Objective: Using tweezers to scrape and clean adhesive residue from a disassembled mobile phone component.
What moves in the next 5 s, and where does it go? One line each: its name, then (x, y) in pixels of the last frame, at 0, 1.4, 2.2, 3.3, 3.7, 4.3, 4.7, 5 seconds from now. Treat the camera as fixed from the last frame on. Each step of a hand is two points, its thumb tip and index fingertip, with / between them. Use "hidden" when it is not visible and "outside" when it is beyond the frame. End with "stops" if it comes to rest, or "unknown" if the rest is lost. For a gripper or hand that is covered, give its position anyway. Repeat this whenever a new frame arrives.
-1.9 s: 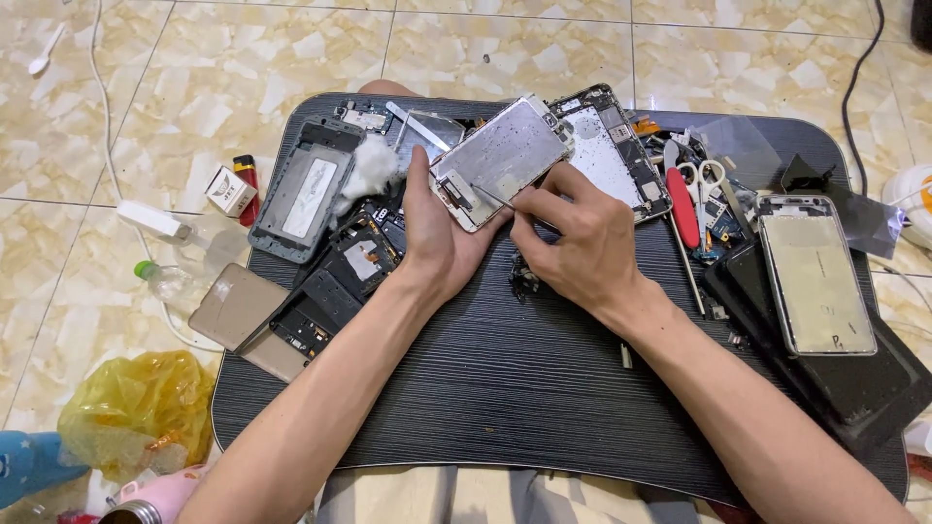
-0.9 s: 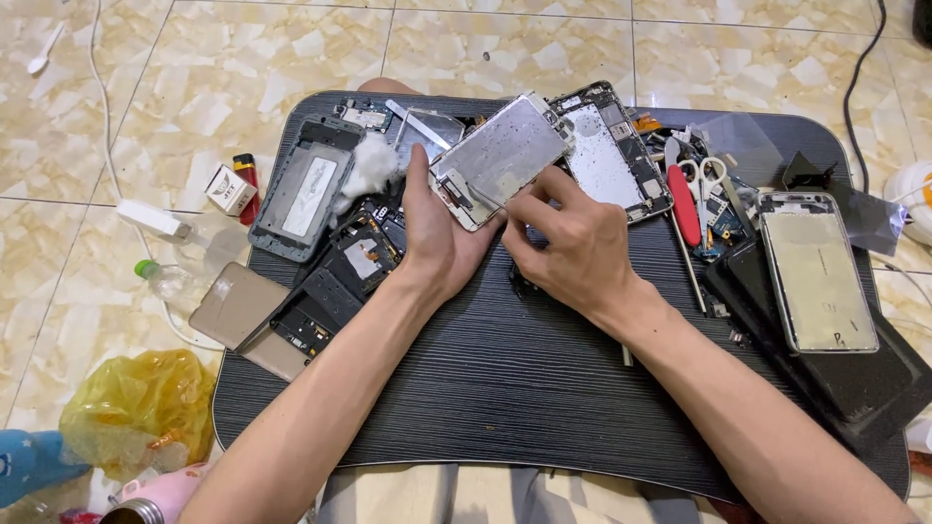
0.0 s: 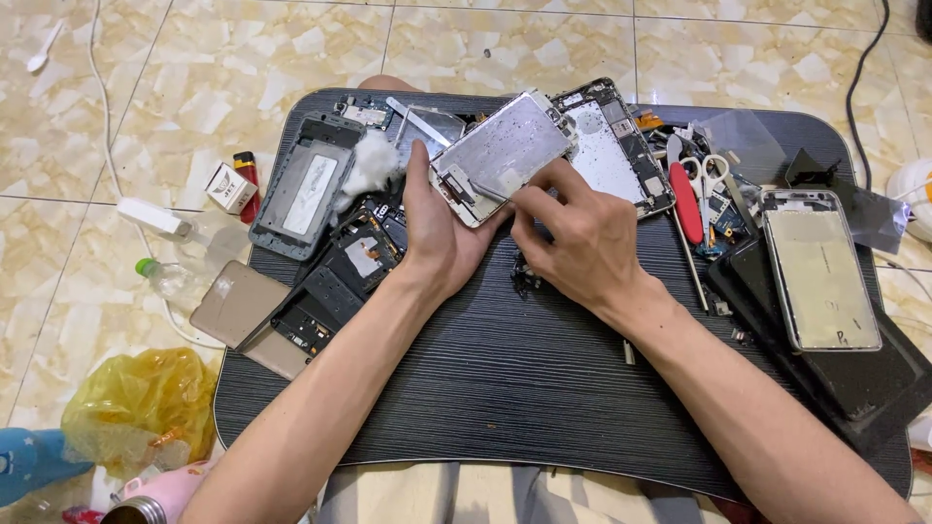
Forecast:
curved metal tweezers: (508, 202) (508, 200) (518, 202) (525, 183) (507, 207) (517, 196) (510, 206) (534, 199)
right hand: (520, 203)/(516, 210) (508, 202)/(515, 218) (512, 194)/(515, 203) (522, 177)/(530, 190) (503, 209)/(509, 218) (517, 195)/(524, 205) (516, 198)/(519, 212) (529, 187)/(530, 198)

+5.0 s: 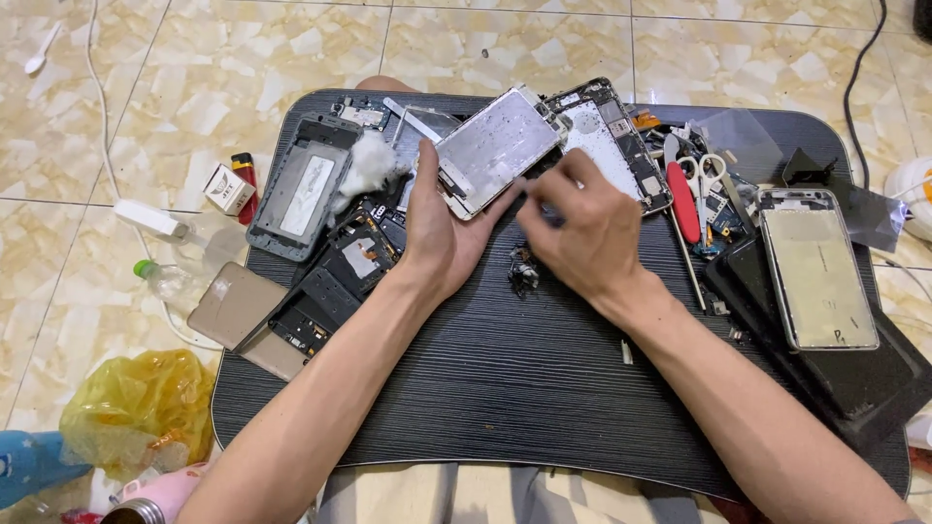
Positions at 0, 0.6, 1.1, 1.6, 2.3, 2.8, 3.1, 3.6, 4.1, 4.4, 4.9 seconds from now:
silver-backed phone screen panel: (495, 151) (495, 154) (493, 154) (491, 152) (493, 153) (464, 137) (462, 145) (439, 146) (456, 134) (446, 139) (484, 162)
curved metal tweezers: (533, 199) (550, 161) (542, 176) (540, 164) (506, 199) (577, 157) (543, 159) (545, 146) (538, 171) (523, 223) (534, 227)
left hand: (417, 130)/(465, 134) (423, 131)/(468, 136) (417, 128)/(469, 136) (405, 128)/(470, 122) (410, 130)/(472, 121) (397, 143)/(442, 118) (391, 145)/(434, 120) (390, 154)/(421, 123) (376, 126)/(429, 108) (371, 134)/(420, 113) (405, 144)/(467, 132)
right hand: (528, 187)/(529, 199) (558, 169)/(558, 169) (543, 177)/(541, 178) (545, 167)/(545, 170) (502, 200)/(507, 201) (577, 158)/(576, 153) (553, 172)/(551, 160) (563, 152)/(557, 147) (548, 174)/(540, 174) (535, 219)/(527, 221) (556, 216)/(543, 225)

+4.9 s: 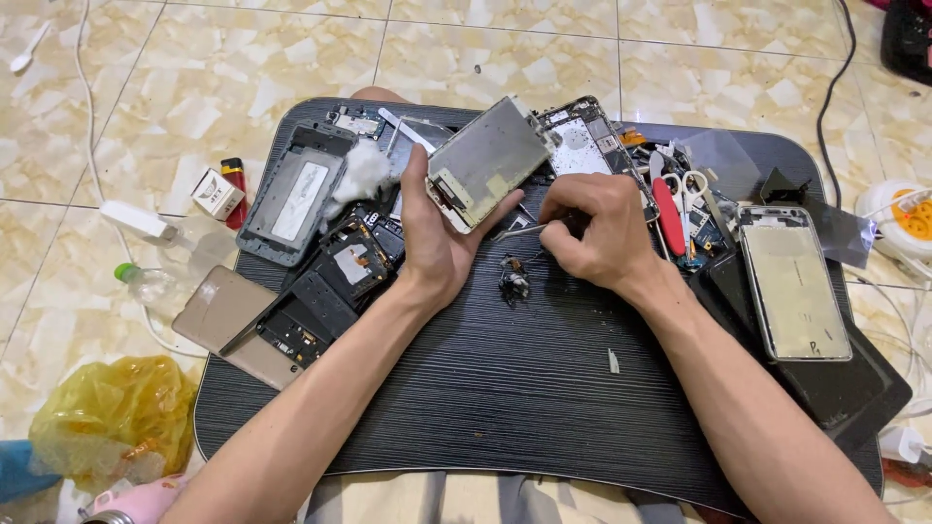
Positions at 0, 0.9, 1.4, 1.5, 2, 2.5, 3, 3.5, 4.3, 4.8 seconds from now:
silver-backed phone screen panel: (485, 163) (494, 193) (521, 174) (521, 177) (502, 177) (514, 167) stops
curved metal tweezers: (533, 229) (466, 161) (430, 164) (427, 167) (500, 160) (528, 188) (517, 192) (555, 178) (518, 182) (544, 171)
left hand: (408, 143)/(468, 134) (430, 166)/(497, 161) (438, 166)/(497, 156) (441, 166)/(499, 157) (428, 156)/(492, 149) (480, 159)/(494, 165) (468, 152)/(495, 158) (438, 144)/(498, 145) (426, 153)/(493, 150) (428, 146)/(504, 143)
right hand: (554, 218)/(542, 226) (487, 162)/(477, 161) (450, 161)/(450, 165) (446, 162)/(441, 168) (521, 167)/(517, 163) (548, 197)/(542, 191) (537, 202)/(530, 194) (573, 182)/(566, 180) (535, 193)/(523, 192) (550, 178)/(548, 175)

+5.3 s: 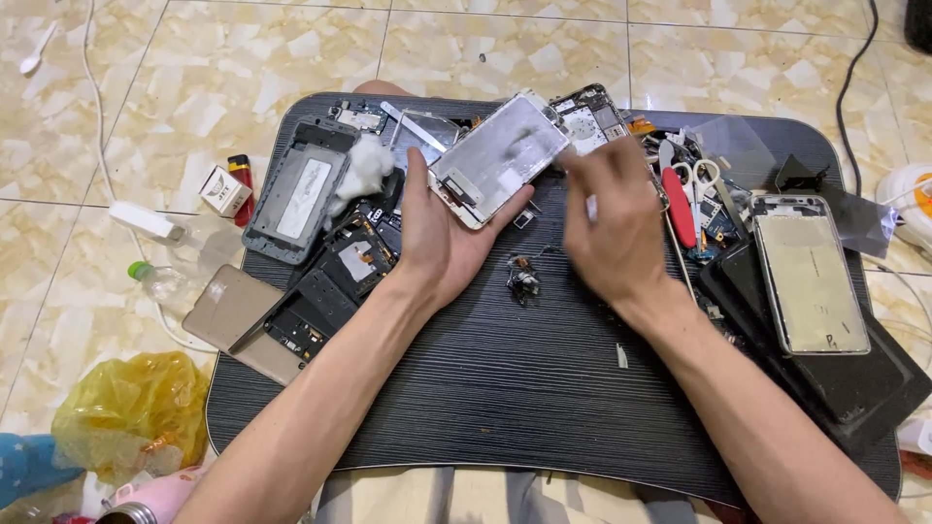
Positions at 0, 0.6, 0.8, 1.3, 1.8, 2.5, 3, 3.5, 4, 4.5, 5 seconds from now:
curved metal tweezers: (556, 163) (570, 140) (524, 160) (548, 131) (540, 134) (552, 150) (520, 181) (520, 190) (551, 172) (538, 169) (543, 168)
left hand: (407, 143)/(480, 136) (395, 147)/(461, 136) (394, 149)/(460, 138) (401, 154)/(470, 145) (408, 154)/(470, 146) (392, 148)/(454, 132) (394, 142)/(454, 131) (482, 170)/(469, 153) (478, 191)/(463, 167) (491, 191)/(482, 168) (496, 189)/(487, 164)
right hand: (573, 168)/(560, 160) (594, 159)/(576, 146) (553, 181)/(527, 165) (568, 145)/(543, 130) (567, 145)/(542, 140) (579, 168)/(560, 152) (556, 195)/(525, 180) (557, 197)/(529, 191) (564, 180)/(555, 179) (555, 183)/(540, 175) (558, 177)/(546, 170)

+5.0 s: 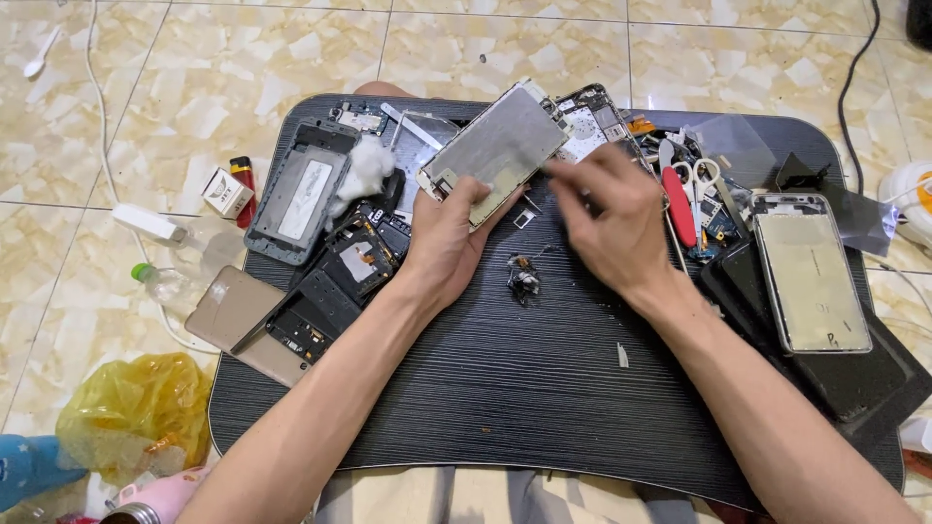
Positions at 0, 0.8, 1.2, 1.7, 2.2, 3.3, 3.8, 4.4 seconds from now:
silver-backed phone screen panel: (494, 153) (502, 163) (506, 165) (507, 165) (510, 166) (503, 163) (495, 163) (493, 160)
curved metal tweezers: (542, 167) (543, 163) (522, 176) (528, 174) (520, 171) (548, 159) (552, 161) (555, 150)
right hand: (557, 177)/(545, 170) (554, 169)/(540, 170) (542, 180)/(523, 180) (543, 181)/(525, 179) (542, 178)/(519, 176) (566, 168)/(543, 162) (569, 175)/(547, 163) (566, 167)/(550, 157)

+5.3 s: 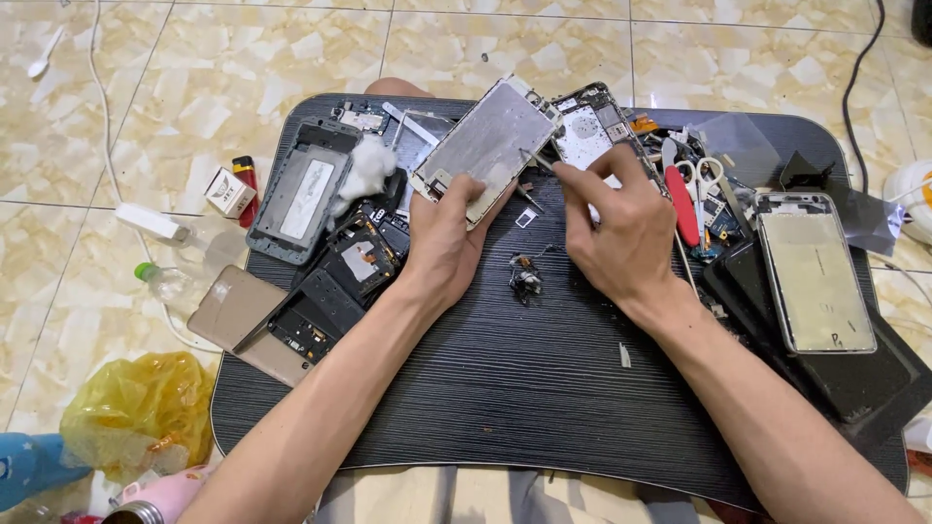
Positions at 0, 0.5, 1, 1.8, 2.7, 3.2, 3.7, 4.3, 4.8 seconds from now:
right hand: (569, 180)/(553, 174) (576, 177)/(560, 170) (575, 178)/(557, 174) (585, 168)/(566, 166) (575, 179)/(556, 177) (574, 179)/(555, 176) (573, 177)/(555, 176) (577, 176)/(561, 174) (565, 179)/(548, 177)

